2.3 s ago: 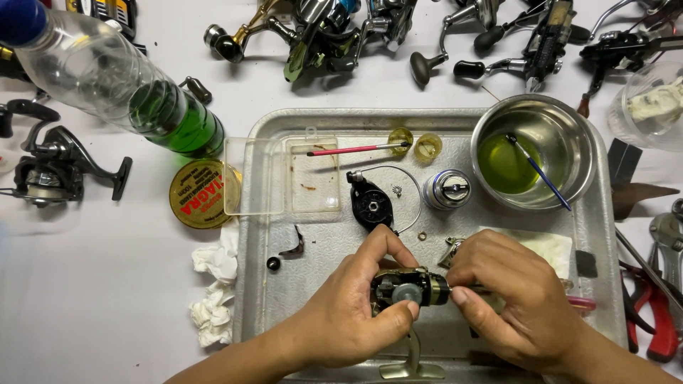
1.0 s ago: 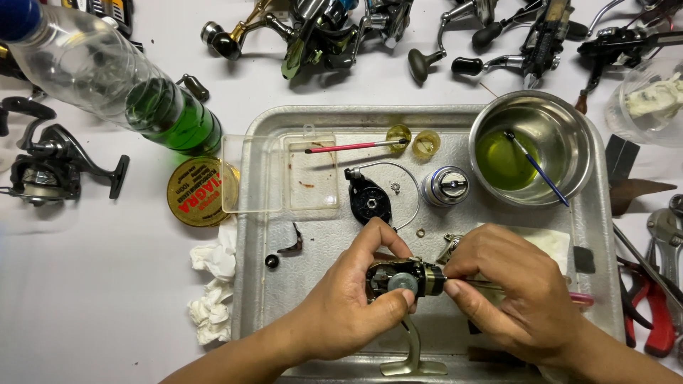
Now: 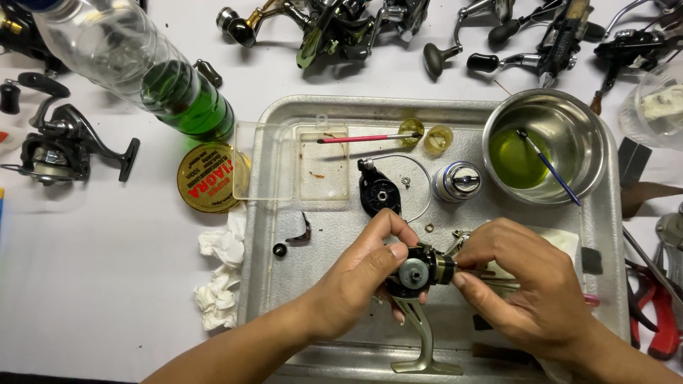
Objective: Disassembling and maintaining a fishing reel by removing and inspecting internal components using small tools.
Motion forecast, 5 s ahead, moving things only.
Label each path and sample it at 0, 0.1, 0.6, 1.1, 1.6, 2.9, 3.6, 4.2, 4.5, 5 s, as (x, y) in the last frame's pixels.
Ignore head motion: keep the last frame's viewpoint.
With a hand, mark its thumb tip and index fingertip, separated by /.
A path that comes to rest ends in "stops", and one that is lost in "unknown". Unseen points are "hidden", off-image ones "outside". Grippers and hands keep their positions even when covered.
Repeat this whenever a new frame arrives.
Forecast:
open fishing reel body with silver foot: (415, 273) (416, 273) (415, 273) (415, 273) (417, 272) (424, 289) (427, 290) (434, 287) (432, 265) (433, 262)
left hand: (405, 246)/(412, 252) (405, 246)/(414, 252) (403, 243)/(415, 252) (398, 240)/(414, 252) (397, 239)/(416, 250) (416, 284)/(435, 272) (425, 277)/(439, 271) (421, 261)/(452, 254) (412, 242)/(441, 236) (408, 248)/(423, 233)
right hand: (456, 272)/(461, 266) (458, 270)/(461, 274) (457, 271)/(461, 269) (459, 271)/(462, 267) (460, 268)/(464, 271) (452, 277)/(454, 264) (458, 273)/(460, 263) (590, 223)/(563, 223) (587, 205)/(568, 226) (561, 222)/(568, 220)

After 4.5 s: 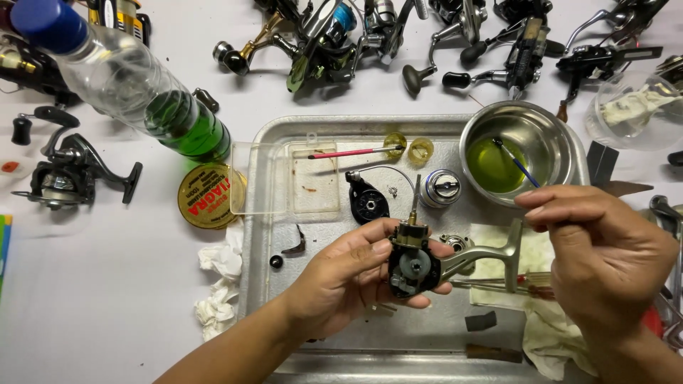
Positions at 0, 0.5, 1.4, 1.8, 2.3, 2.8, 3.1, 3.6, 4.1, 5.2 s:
open fishing reel body with silver foot: (413, 265) (413, 261) (419, 265) (408, 251) (384, 227) (372, 224) (376, 225) (372, 230) (342, 238) (347, 253)
long red-handled screwdriver: (510, 282) (510, 282) (510, 282) (510, 282) (510, 282) (510, 282) (510, 282) (500, 284) (507, 288) (511, 323)
left hand: (392, 243)/(422, 238) (389, 249)/(404, 235) (394, 256)/(408, 239) (379, 244)/(393, 219) (359, 231)/(371, 199) (343, 231)/(357, 197) (346, 225)/(359, 196) (344, 230)/(359, 199) (319, 225)/(343, 208) (330, 244)/(352, 220)
right hand: (551, 202)/(536, 223) (529, 219)/(534, 216) (496, 244)/(496, 244) (513, 241)/(510, 239) (503, 249)/(508, 260) (491, 270)/(477, 268) (524, 293)/(523, 280) (537, 290)/(539, 275) (531, 297)/(539, 285) (570, 348)/(551, 305)

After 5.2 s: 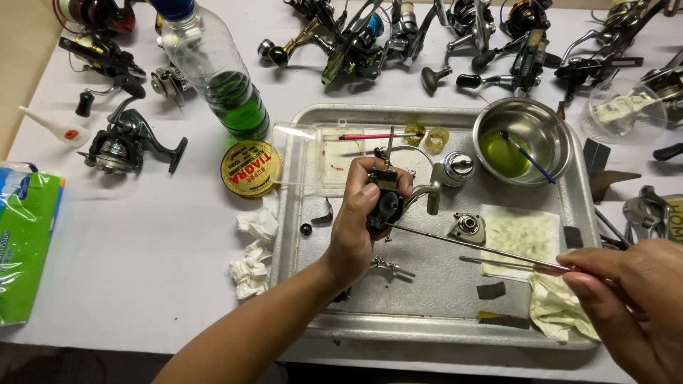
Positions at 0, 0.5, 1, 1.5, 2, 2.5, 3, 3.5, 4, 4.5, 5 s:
long red-handled screwdriver: (528, 260) (527, 259) (531, 257) (532, 263) (536, 266) (532, 247) (522, 239) (498, 236) (484, 231) stops
left hand: (375, 191)/(390, 177) (379, 196)/(392, 177) (385, 205)/(394, 181) (385, 208)/(391, 184) (383, 205)/(391, 184) (383, 207)/(386, 180) (387, 208)/(390, 182) stops
right hand: (578, 286)/(560, 255) (574, 283)/(555, 254) (577, 274)/(560, 253) (562, 282)/(564, 263) (559, 330)/(566, 260) (548, 256)/(563, 242) (532, 243)/(548, 237) (509, 244)/(519, 229) (491, 238)/(499, 234) (491, 230)/(500, 232) (487, 234)/(498, 237)

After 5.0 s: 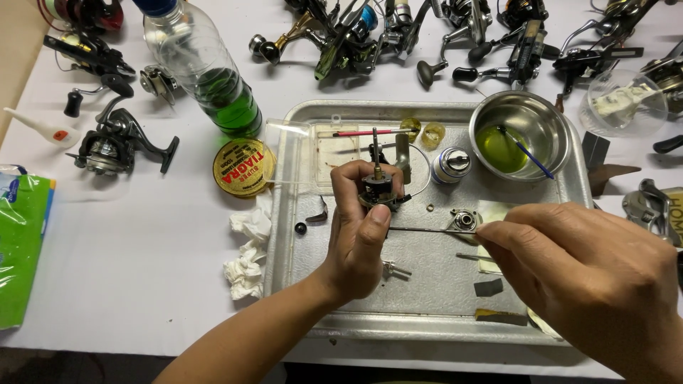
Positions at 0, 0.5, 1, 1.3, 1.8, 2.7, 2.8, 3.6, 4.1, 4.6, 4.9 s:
open fishing reel body with silver foot: (379, 195) (379, 195) (379, 194) (380, 192) (394, 193) (390, 192) (380, 191) (392, 196) stops
long red-handled screwdriver: (472, 231) (472, 235) (469, 232) (470, 228) (476, 225) (475, 226) (477, 233) (463, 271) (468, 271) (469, 267) (477, 264)
left hand: (383, 209)/(381, 179) (381, 210)/(380, 180) (383, 209)/(382, 179) (384, 207)/(383, 177) (398, 207)/(393, 178) (396, 204)/(389, 178) (382, 199)/(377, 167) (369, 181)/(391, 176) (372, 181)/(387, 178) (372, 175)/(390, 179) (372, 175)/(391, 181)
right hand: (480, 234)/(492, 236) (480, 235)/(492, 238) (477, 235)/(489, 236) (477, 231)/(489, 234) (489, 224)/(496, 223) (485, 223)/(490, 228) (486, 229)/(498, 235) (472, 272)/(474, 265) (481, 279)/(475, 267) (483, 271)/(478, 262) (493, 269)/(483, 259)

